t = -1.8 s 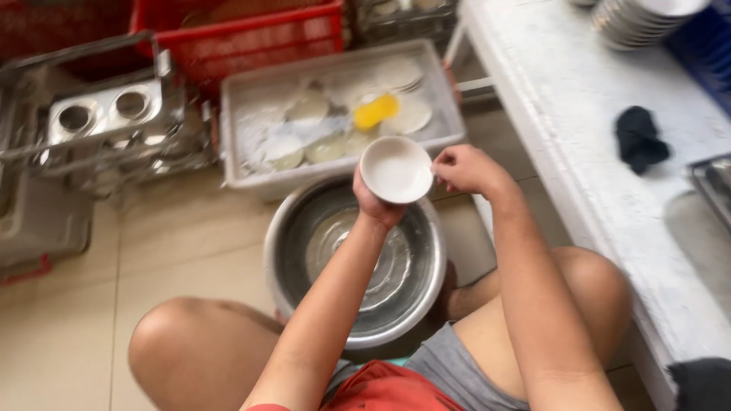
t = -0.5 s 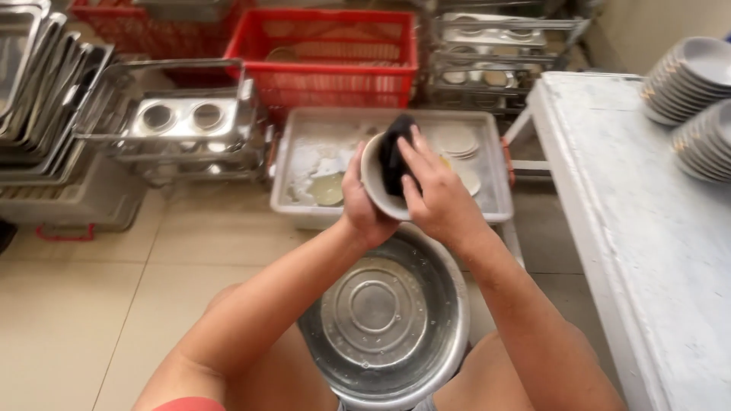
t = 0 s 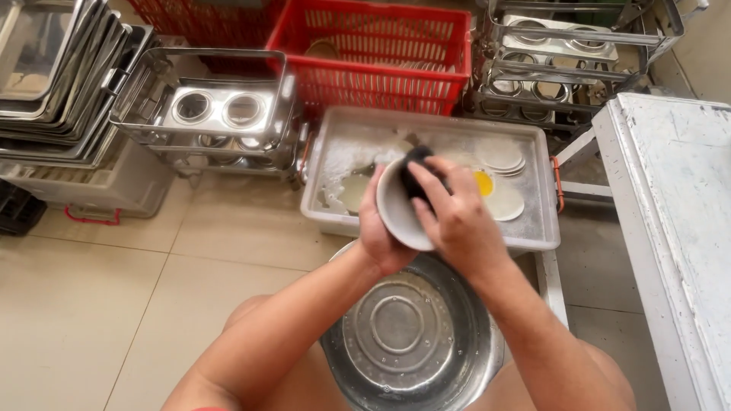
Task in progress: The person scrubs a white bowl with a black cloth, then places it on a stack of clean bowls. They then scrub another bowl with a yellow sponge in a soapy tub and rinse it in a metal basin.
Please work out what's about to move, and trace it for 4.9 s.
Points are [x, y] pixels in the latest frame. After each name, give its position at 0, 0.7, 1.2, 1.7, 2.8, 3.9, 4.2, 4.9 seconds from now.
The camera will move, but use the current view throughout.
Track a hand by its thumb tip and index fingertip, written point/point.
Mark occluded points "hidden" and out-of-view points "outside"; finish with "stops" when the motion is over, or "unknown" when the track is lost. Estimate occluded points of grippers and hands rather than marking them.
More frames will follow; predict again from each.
white ceramic bowl: [409, 205] [405, 194] [404, 198] [404, 200] [409, 218] [405, 204] [412, 220] [397, 202]
black cloth: [418, 170] [389, 224] [399, 233] [394, 225] [395, 207] [395, 231] [403, 201] [380, 206]
left hand: [378, 165]/[421, 161] [364, 171]/[411, 169] [363, 169]/[410, 166] [368, 176]/[412, 175] [375, 179]/[415, 181] [367, 177]/[418, 180] [378, 181]/[424, 181] [356, 171]/[400, 170]
right hand: [418, 201]/[410, 164] [414, 242]/[382, 220] [422, 249]/[391, 229] [416, 229]/[394, 198] [399, 222]/[397, 190] [414, 244]/[387, 224] [414, 218]/[399, 188] [402, 232]/[383, 197]

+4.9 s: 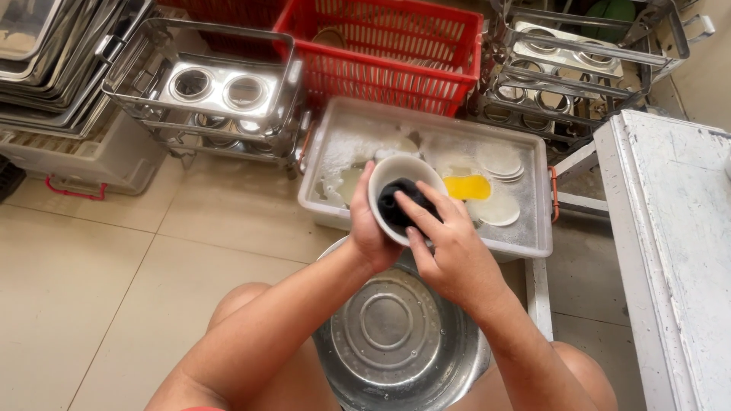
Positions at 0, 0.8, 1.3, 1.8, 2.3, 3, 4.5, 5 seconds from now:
white ceramic bowl: [407, 199] [407, 195] [413, 198] [458, 184] [430, 201] [430, 211] [414, 185] [413, 208]
black cloth: [402, 202] [415, 228] [400, 219] [529, 167] [431, 180] [454, 172] [392, 216] [406, 197]
left hand: [367, 164]/[412, 166] [367, 160]/[413, 160] [375, 165]/[423, 172] [411, 169]/[434, 163] [408, 168]/[429, 164] [407, 170]/[443, 182] [372, 159]/[400, 170] [388, 174]/[408, 181]
right hand: [413, 230]/[396, 192] [416, 241]/[398, 220] [396, 241]/[390, 202] [523, 165]/[519, 165] [424, 191]/[415, 166] [450, 174]/[450, 156] [392, 232]/[381, 218] [411, 198]/[402, 182]

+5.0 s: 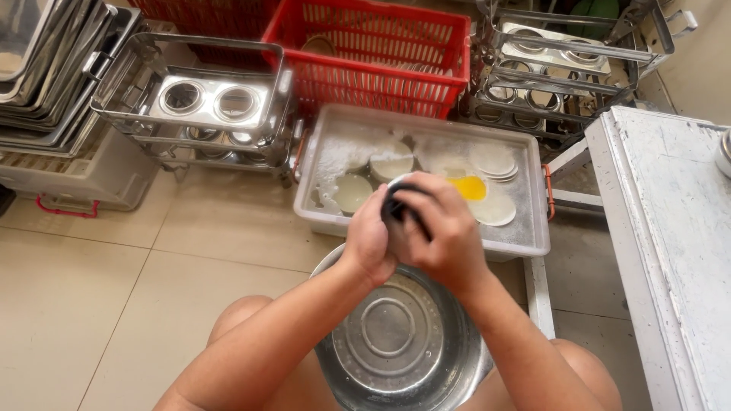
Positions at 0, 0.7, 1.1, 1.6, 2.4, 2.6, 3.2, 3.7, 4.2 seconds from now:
black cloth: [401, 205] [446, 201] [398, 243] [433, 199] [397, 227] [413, 211] [427, 204] [401, 221] [399, 237]
left hand: [382, 182]/[402, 189] [381, 180]/[397, 191] [367, 162]/[417, 176] [381, 179]/[421, 183] [374, 183]/[420, 185] [371, 177]/[421, 176] [373, 182]/[416, 180] [369, 184]/[413, 184] [366, 174]/[417, 177]
right hand: [405, 207]/[396, 191] [414, 202]/[430, 208] [381, 246]/[403, 239] [461, 175]/[457, 162] [396, 247]/[383, 219] [426, 231]/[411, 211] [431, 224]/[437, 189] [407, 245]/[385, 228] [413, 260]/[394, 240]

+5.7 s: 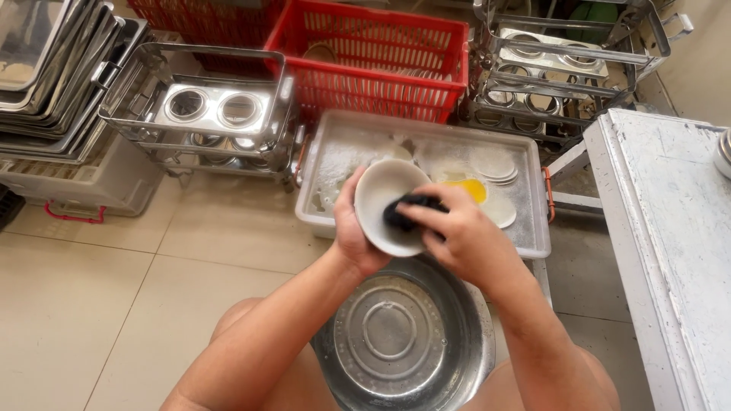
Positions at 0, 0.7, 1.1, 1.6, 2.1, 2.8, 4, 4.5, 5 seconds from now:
white ceramic bowl: [394, 207] [424, 222] [445, 236] [665, 321] outside outside outside outside hidden
black cloth: [411, 211] [436, 191] [490, 259] [730, 303] [728, 345] stops
left hand: [357, 169]/[398, 166] [383, 180]/[433, 184] [403, 190]/[443, 193] [573, 238]/[615, 255] outside outside outside [698, 180]/[691, 162] [427, 148]/[424, 142]
right hand: [423, 229]/[403, 213] [442, 217]/[425, 188] [507, 274]/[476, 255] outside outside outside outside [687, 182]/[694, 176] [471, 187]/[474, 168]

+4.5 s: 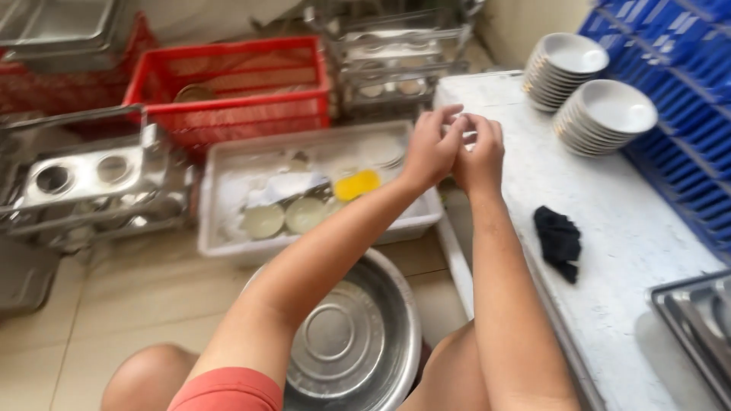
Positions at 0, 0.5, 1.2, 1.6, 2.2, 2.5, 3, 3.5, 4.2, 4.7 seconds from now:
yellow sponge: [356, 185] [356, 185] [356, 184] [351, 191] [342, 186] [341, 189] [316, 177] [287, 178] [292, 172] [298, 172]
white ceramic bowl: [263, 220] [263, 220] [260, 216] [267, 220] [270, 215] [268, 211] [251, 188] [270, 185] [287, 186] [291, 182]
left hand: [462, 121]/[459, 109] [273, 157]/[272, 152] [263, 215]/[260, 216] [256, 220]/[254, 224] [257, 217]/[253, 220] [258, 205]/[246, 205] [248, 183]/[237, 183] [250, 177]/[257, 184] [258, 161]/[282, 159] [263, 162]/[289, 160]
right hand: [460, 125]/[467, 119] [322, 180]/[321, 162] [351, 198]/[341, 175] [349, 194]/[347, 178] [332, 185]/[343, 176] [328, 176]/[346, 164] [307, 173]/[312, 169] [276, 186]/[280, 165] [285, 180]/[281, 162] [291, 173]/[287, 157]

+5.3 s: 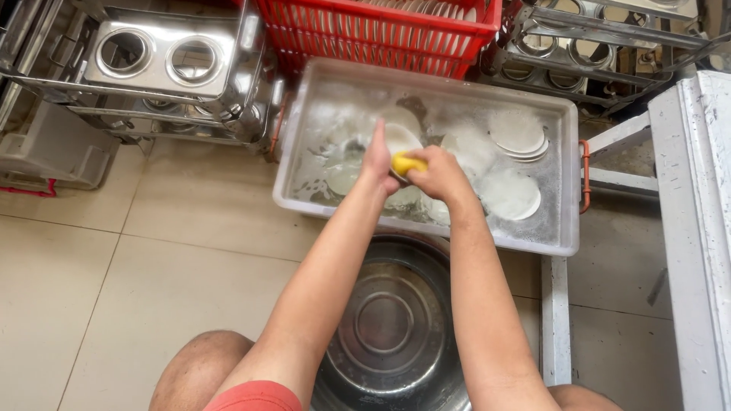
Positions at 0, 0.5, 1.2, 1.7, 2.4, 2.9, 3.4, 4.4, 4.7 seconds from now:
yellow sponge: [408, 164] [406, 147] [411, 154] [414, 152] [411, 144] [384, 141] [390, 152] [398, 151] [410, 141]
left hand: [381, 118]/[403, 138] [388, 121]/[409, 130] [386, 119]/[407, 134] [392, 115]/[395, 123] [389, 127]/[407, 132] [372, 120]/[397, 132] [373, 119]/[396, 132] [381, 119]/[405, 131] [385, 115]/[408, 120]
right hand: [408, 174]/[401, 157] [394, 159]/[393, 141] [406, 165]/[396, 145] [415, 163]/[412, 151] [413, 155]/[416, 140] [392, 154]/[384, 140] [391, 155]/[384, 136] [398, 157]/[393, 134] [422, 153]/[411, 139]

